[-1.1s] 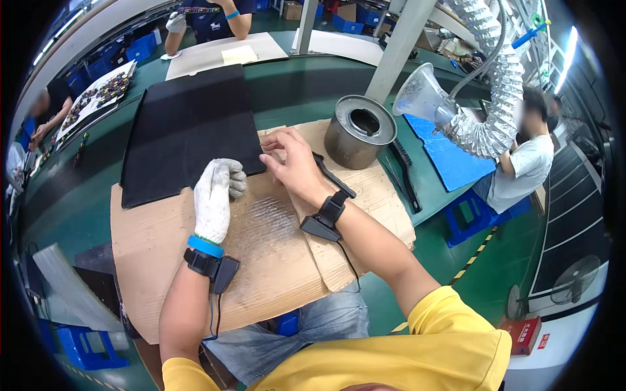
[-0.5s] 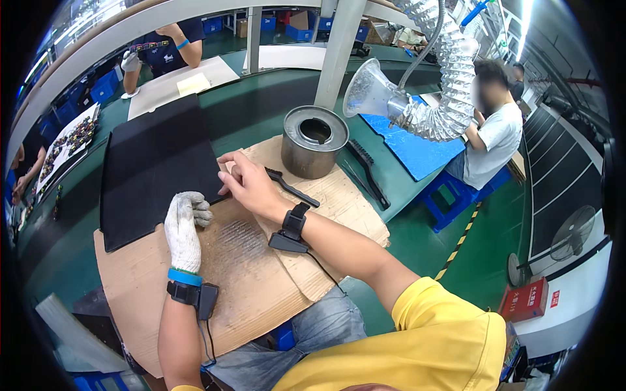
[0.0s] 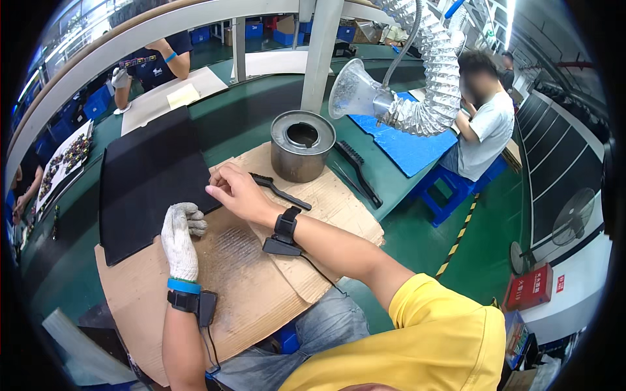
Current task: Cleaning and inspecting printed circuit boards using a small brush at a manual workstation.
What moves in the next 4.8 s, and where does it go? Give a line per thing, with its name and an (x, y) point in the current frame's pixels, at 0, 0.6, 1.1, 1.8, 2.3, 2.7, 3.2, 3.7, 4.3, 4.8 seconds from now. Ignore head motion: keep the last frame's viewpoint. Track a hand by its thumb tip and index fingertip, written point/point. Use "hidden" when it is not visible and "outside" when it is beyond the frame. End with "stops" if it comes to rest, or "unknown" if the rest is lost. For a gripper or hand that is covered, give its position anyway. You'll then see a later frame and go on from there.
right hand: (209, 182)/(215, 189) (213, 190)/(214, 176) (216, 188)/(214, 173) (218, 191)/(217, 184) (215, 192)/(215, 188) (214, 192)/(214, 190) (208, 198)/(218, 199) (210, 201)/(225, 203) (211, 207)/(215, 202) (210, 220)/(213, 215)

